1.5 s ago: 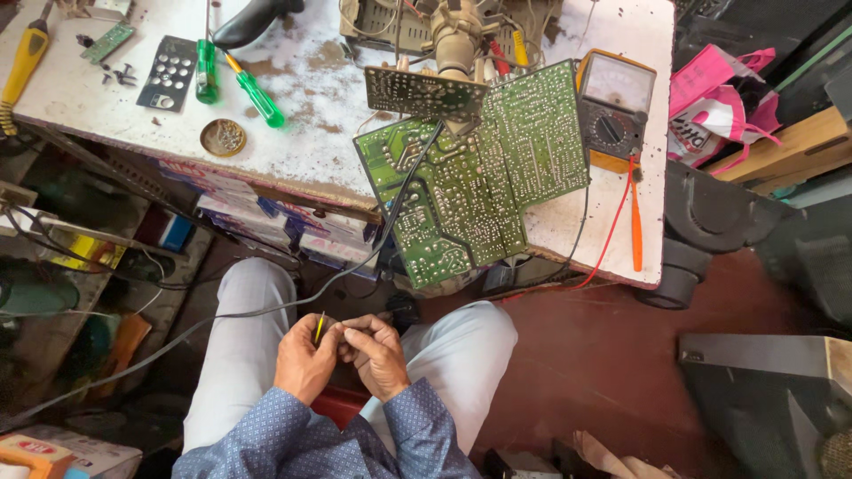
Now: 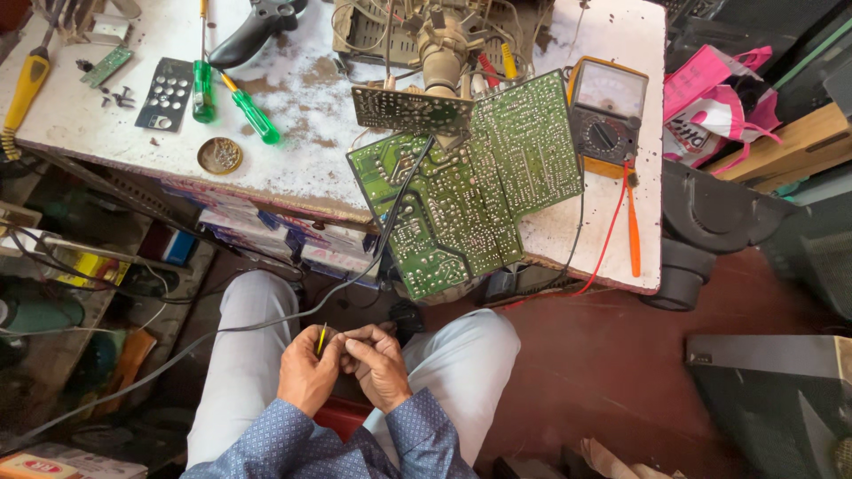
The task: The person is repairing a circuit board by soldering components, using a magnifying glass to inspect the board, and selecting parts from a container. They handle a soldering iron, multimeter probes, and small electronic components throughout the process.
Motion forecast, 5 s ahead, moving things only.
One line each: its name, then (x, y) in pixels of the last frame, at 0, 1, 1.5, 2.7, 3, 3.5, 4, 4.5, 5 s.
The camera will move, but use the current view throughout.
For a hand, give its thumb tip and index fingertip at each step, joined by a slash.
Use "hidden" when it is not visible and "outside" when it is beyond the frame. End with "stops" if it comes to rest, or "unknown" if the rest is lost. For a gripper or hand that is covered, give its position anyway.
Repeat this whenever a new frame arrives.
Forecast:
large green circuit board: (471, 192) (471, 192) (471, 192) (450, 192) (459, 183) (457, 185) (454, 177) stops
thin yellow pointed tool: (321, 339) (323, 342) (324, 342) (364, 326) (348, 315) (355, 322) (355, 321) (347, 319) (280, 183)
left hand: (339, 337)/(338, 344) (341, 337)/(339, 343) (344, 334)/(340, 337) (390, 327)/(400, 303) (380, 324)/(387, 295) (387, 326)/(393, 300) (384, 324)/(390, 300) (371, 321)/(377, 308) (303, 176)/(292, 182)
right hand: (351, 341)/(348, 337) (353, 342)/(349, 338) (355, 339)/(353, 337) (510, 269)/(508, 254) (506, 279)/(506, 258) (505, 276)/(506, 254) (414, 313)/(412, 312) (378, 327)/(372, 327) (382, 315)/(373, 326)

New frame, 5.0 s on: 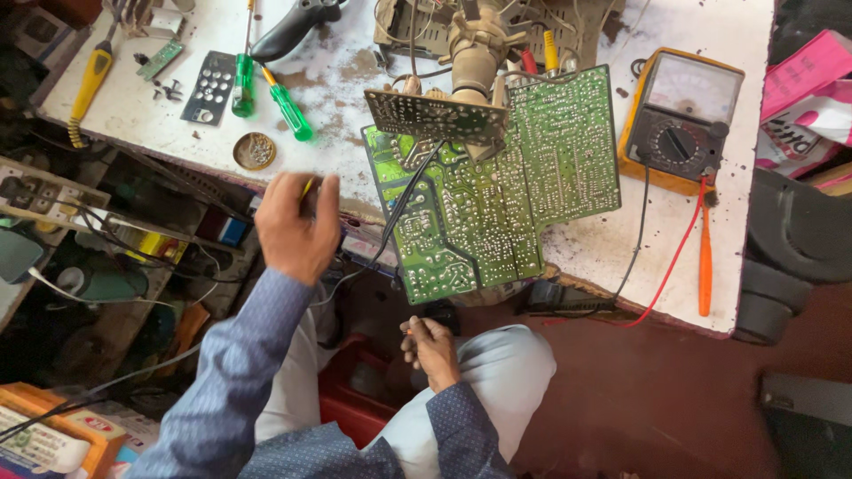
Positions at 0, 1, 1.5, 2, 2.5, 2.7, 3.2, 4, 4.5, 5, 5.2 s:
thin yellow pointed tool: (306, 188) (348, 136) stops
left hand: (329, 181)/(318, 186) (355, 137)/(346, 139) stops
right hand: (413, 319)/(402, 330) (415, 315)/(406, 312) (414, 318)/(408, 314) (413, 319)/(407, 314) (417, 318)/(412, 310) stops

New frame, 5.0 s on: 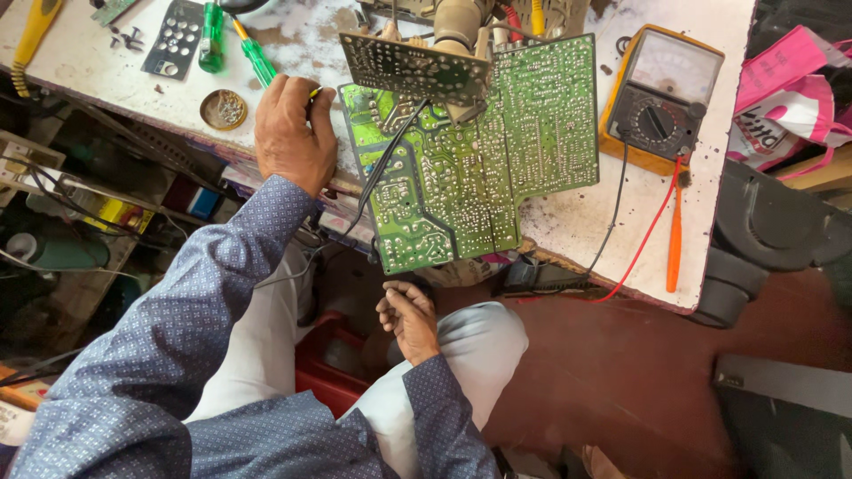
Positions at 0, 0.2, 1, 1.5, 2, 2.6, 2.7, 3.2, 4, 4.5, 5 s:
small black electronic component: hidden hidden hidden hidden hidden hidden hidden (485, 259) (472, 252) (474, 252) (463, 248)

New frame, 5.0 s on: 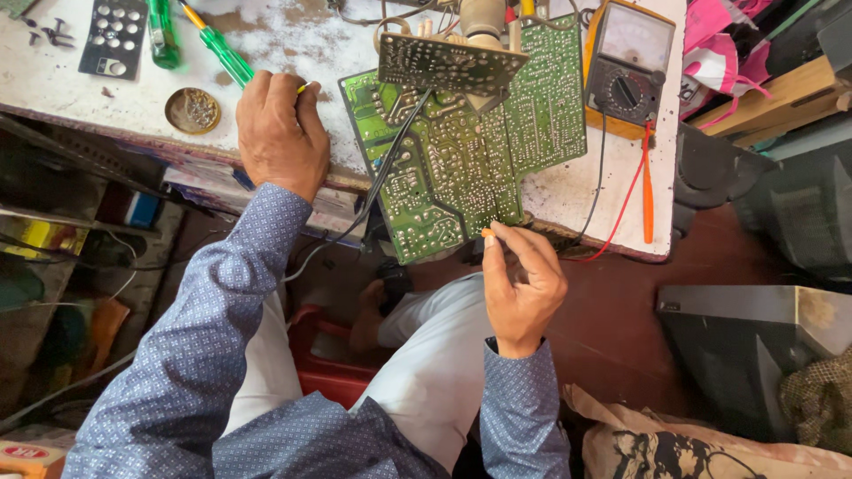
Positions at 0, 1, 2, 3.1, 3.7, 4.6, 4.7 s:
right hand: (493, 240)/(497, 222) (513, 240)/(507, 229) (490, 231)/(492, 218) (481, 236)/(484, 221) stops

